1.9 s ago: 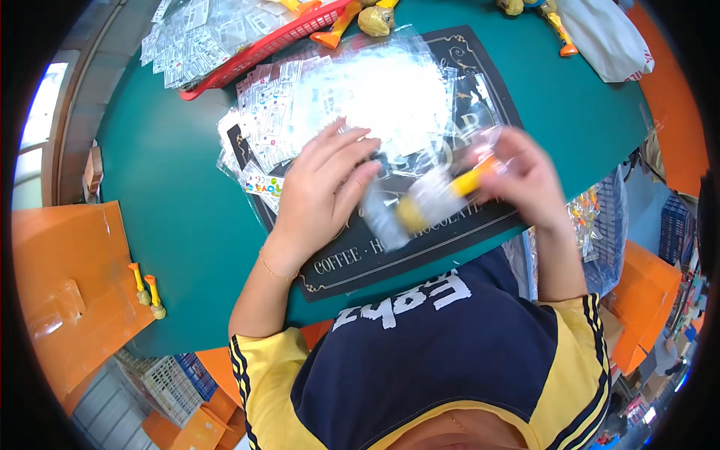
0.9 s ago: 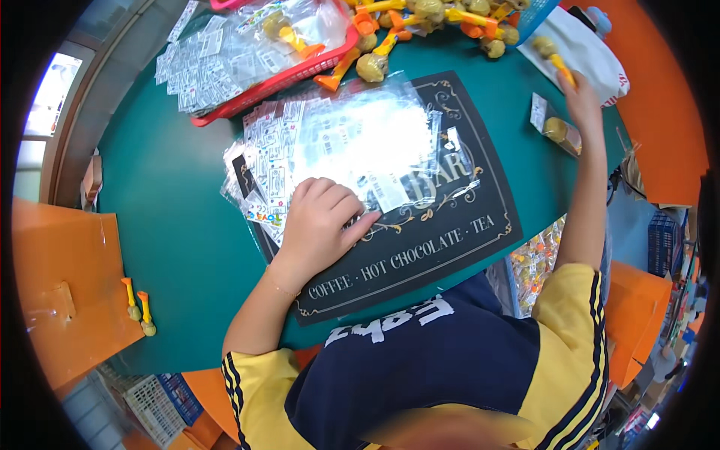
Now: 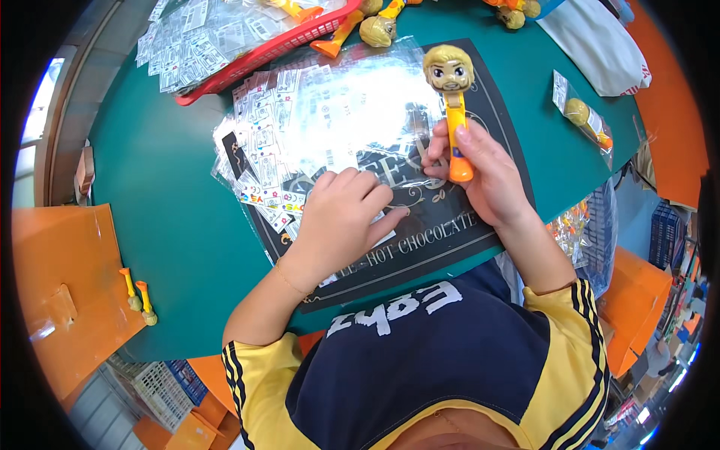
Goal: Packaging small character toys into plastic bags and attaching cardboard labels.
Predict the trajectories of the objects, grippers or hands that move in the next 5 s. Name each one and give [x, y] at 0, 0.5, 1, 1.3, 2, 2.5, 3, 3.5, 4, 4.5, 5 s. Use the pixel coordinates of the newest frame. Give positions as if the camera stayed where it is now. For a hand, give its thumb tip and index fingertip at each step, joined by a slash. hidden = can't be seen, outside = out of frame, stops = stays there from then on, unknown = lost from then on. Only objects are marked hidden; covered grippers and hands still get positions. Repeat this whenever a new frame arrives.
yellow character toy: [454, 110] [434, 125] [435, 123] [436, 123] [461, 198] [454, 190] [420, 196] [414, 205] [399, 208] [402, 207] [389, 204]
clear plastic bag with label: [366, 234] [377, 226] [377, 229] [376, 226] [373, 221] [369, 220] [368, 219] [358, 230] [364, 247] [356, 244] [358, 234]
left hand: [397, 218]/[387, 202] [405, 208]/[398, 192] [409, 196]/[402, 187] [403, 200]/[399, 197] [403, 210]/[400, 203] [397, 211]/[394, 205] [399, 209]/[392, 188] [397, 194]/[393, 194] [383, 182]/[376, 182] [388, 195]/[379, 165] [395, 159]/[393, 168]
right hand: [460, 127]/[433, 133] [441, 138]/[415, 144] [441, 136]/[414, 140] [441, 136]/[415, 140] [491, 202]/[477, 182] [474, 208]/[469, 177] [453, 204]/[436, 183] [452, 199]/[439, 180] [438, 191]/[429, 174] [446, 180]/[444, 171] [434, 187]/[433, 157]

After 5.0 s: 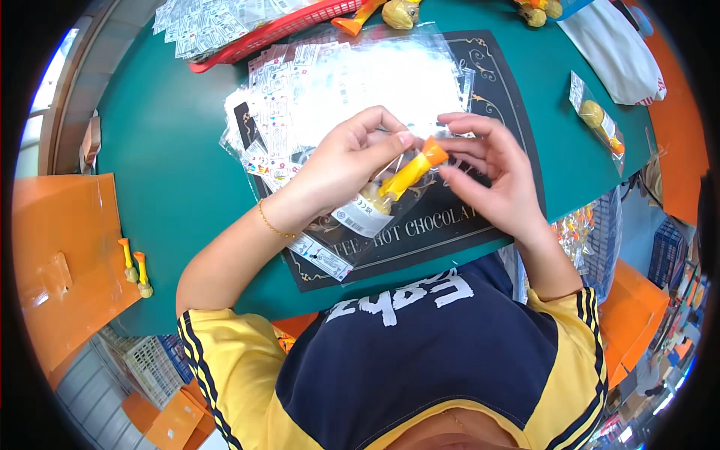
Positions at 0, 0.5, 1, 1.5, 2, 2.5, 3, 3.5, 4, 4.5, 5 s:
yellow character toy: [399, 182] [385, 194] [396, 200] [387, 205] [385, 208] [378, 212] [391, 211] [383, 218] [383, 219] [388, 206] [394, 216]
clear plastic bag with label: [366, 211] [368, 217] [384, 223] [371, 224] [373, 226] [370, 223] [386, 220] [380, 225] [380, 227] [385, 216] [389, 226]
left hand: [409, 138]/[406, 148] [400, 133]/[404, 138] [401, 143]/[406, 147] [412, 146]/[416, 153] [423, 157]/[426, 150] [412, 144]/[417, 139] [396, 142]/[398, 139] [402, 140]/[408, 139] [402, 150]/[409, 142] [386, 124]/[402, 119] [402, 146]/[418, 133]
right hand: [446, 170]/[447, 139] [436, 181]/[434, 144] [441, 186]/[442, 153] [436, 191]/[436, 165] [430, 180]/[414, 165] [425, 188]/[413, 173] [437, 177]/[438, 165] [436, 165]/[431, 152] [429, 140]/[426, 128] [569, 272]/[558, 258] [475, 140]/[466, 129]

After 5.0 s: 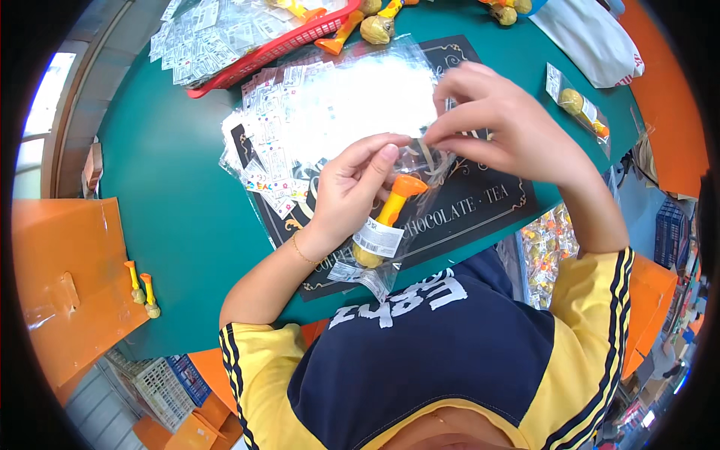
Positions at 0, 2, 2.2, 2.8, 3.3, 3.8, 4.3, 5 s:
yellow character toy: [386, 218] [375, 211] [380, 209] [385, 204] [386, 204] [392, 200] [405, 197] [395, 203]
clear plastic bag with label: [381, 228] [373, 223] [378, 220] [383, 214] [382, 215] [388, 212] [401, 210] [390, 214]
left hand: [388, 152]/[402, 139] [369, 140]/[381, 126] [377, 148]/[383, 142] [368, 146]/[377, 133] [358, 147]/[365, 149] [360, 148]/[369, 139] [389, 173]/[390, 168] [375, 169]/[399, 157]
right hand: [455, 139]/[446, 129] [423, 169]/[419, 161] [416, 163]/[414, 167] [427, 159]/[413, 150] [434, 167]/[424, 172] [433, 173]/[430, 172] [440, 177]/[446, 168] [442, 183]/[447, 176]

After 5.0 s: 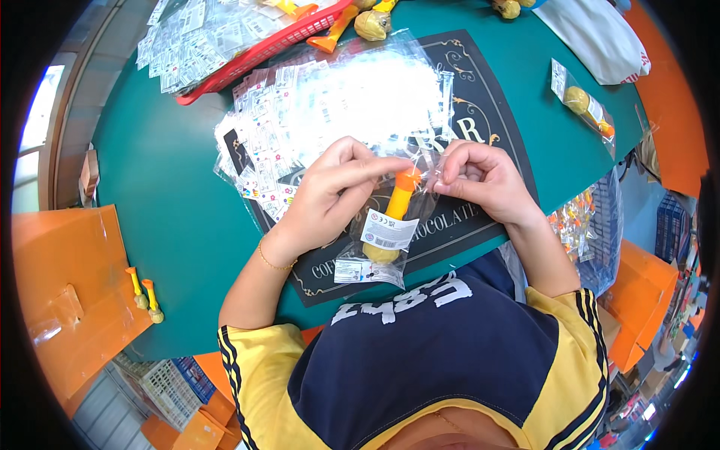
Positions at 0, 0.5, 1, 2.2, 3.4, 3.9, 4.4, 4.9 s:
yellow character toy: [394, 214] [431, 187] [575, 113] stops
clear plastic bag with label: [389, 225] [424, 200] [570, 114] stops
yellow character toy: hidden hidden hidden [411, 91] [408, 165] [397, 188] [387, 186] [375, 195]
clear plastic bag with label: hidden hidden hidden [372, 187] [364, 199] [350, 226] [354, 222] [359, 223]
left hand: [373, 176]/[398, 163] [341, 142]/[343, 102] [384, 183]/[383, 167] [392, 172]/[381, 159] [399, 190]/[397, 180] [368, 183]/[364, 172] [379, 160]/[379, 161] [375, 159]/[373, 157]
right hand: [443, 188]/[448, 181] [483, 160]/[494, 154] [607, 118]/[628, 116] [425, 107]/[408, 119] [449, 172]/[434, 146] [439, 183]/[425, 154] [430, 169]/[423, 146] [416, 202]/[417, 158]

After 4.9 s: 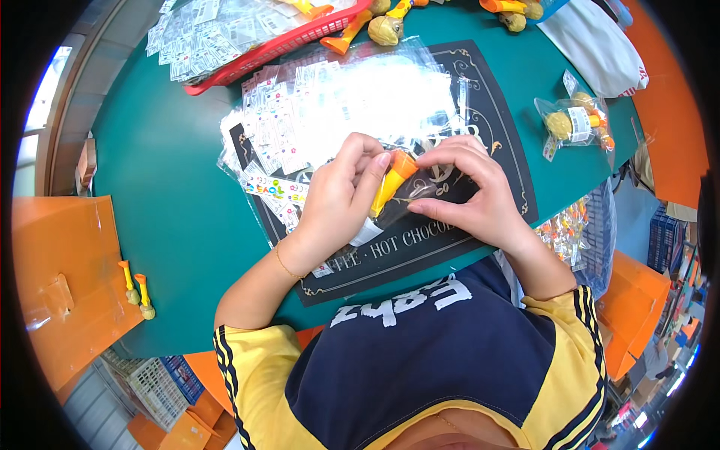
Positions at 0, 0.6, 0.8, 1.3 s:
yellow character toy: [381, 196] [378, 198] [376, 199] [389, 213]
clear plastic bag with label: [364, 223] [362, 218] [361, 214] [380, 229]
left hand: [384, 161]/[380, 159] [381, 145]/[378, 144] [370, 135]/[370, 135] [393, 163]/[392, 162]
right hand: [421, 204]/[424, 161] [413, 203]/[420, 163] [416, 185]/[420, 166] [426, 182]/[430, 179]

